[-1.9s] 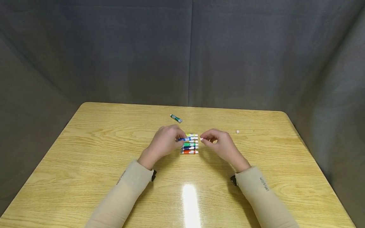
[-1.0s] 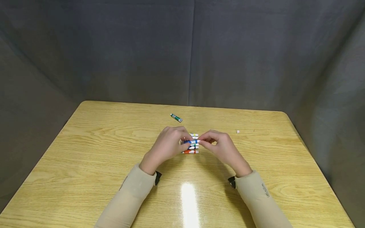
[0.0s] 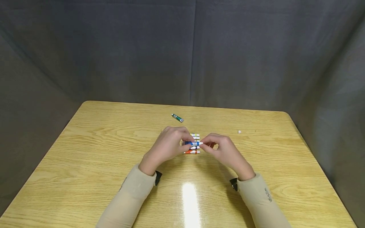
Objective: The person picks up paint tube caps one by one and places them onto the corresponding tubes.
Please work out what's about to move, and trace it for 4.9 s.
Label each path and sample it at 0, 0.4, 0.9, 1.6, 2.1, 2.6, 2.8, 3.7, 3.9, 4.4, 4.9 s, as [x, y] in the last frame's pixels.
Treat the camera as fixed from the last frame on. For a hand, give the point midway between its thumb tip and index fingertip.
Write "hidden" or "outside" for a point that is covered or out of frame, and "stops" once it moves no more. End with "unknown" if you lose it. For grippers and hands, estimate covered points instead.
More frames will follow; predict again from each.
blue paint tube: [192, 144] [192, 143] [193, 143] [192, 144] [193, 146] [193, 145] [192, 145] [193, 147] [193, 149] [192, 152] [191, 155]
small white tube cap: [201, 143] [202, 143] [202, 143] [201, 143] [202, 145] [202, 144] [202, 144] [203, 146] [201, 149] [200, 152] [199, 155]
left hand: [193, 143] [193, 143] [194, 143] [193, 143] [194, 145] [194, 144] [194, 144] [195, 148] [193, 149] [193, 151] [192, 154]
right hand: [199, 144] [201, 142] [201, 142] [200, 144] [201, 145] [200, 145] [201, 144] [202, 147] [202, 148] [216, 137] [232, 128]

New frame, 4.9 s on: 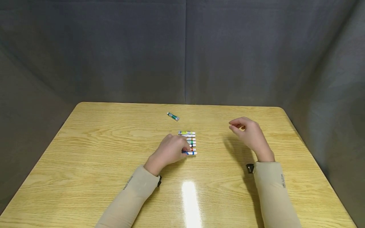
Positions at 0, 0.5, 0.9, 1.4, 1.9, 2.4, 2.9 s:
small white tube cap: [234, 128] [234, 128] [234, 128] [233, 129] [233, 130] [231, 126] [228, 122]
left hand: [189, 152] [189, 153] [189, 155] [185, 154] [188, 153] [187, 140] [175, 123]

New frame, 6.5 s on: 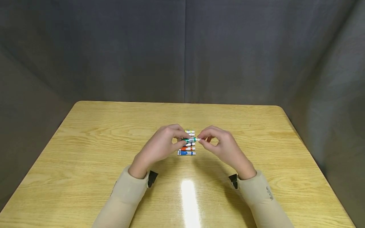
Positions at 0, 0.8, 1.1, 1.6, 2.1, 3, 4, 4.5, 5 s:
dark green paint tube: [190, 141] [192, 140] [191, 139] [191, 141] [190, 142] [191, 143] [192, 145] [192, 151] [190, 155]
small white tube cap: [199, 139] [201, 139] [199, 138] [200, 139] [199, 141] [201, 143] [201, 144] [201, 150] [197, 155]
left hand: [189, 140] [191, 140] [191, 140] [191, 140] [190, 141] [192, 143] [193, 145] [193, 152] [189, 155]
right hand: [198, 139] [196, 139] [198, 138] [198, 140] [199, 141] [200, 143] [200, 145] [200, 151] [203, 149]

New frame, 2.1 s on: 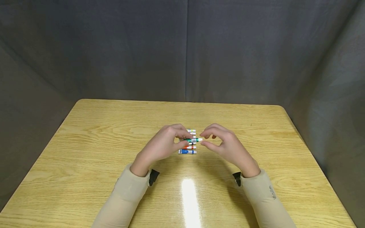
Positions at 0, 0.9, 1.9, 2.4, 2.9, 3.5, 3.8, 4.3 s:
dark green paint tube: [191, 141] [192, 142] [193, 143] [193, 150] [190, 154] [188, 155] stops
small white tube cap: [200, 139] [201, 141] [202, 143] [202, 149] [198, 154] [195, 156] stops
left hand: [191, 140] [193, 142] [194, 144] [194, 151] [190, 153] [188, 154] stops
right hand: [200, 140] [201, 142] [201, 144] [201, 149] [204, 148] [207, 144] stops

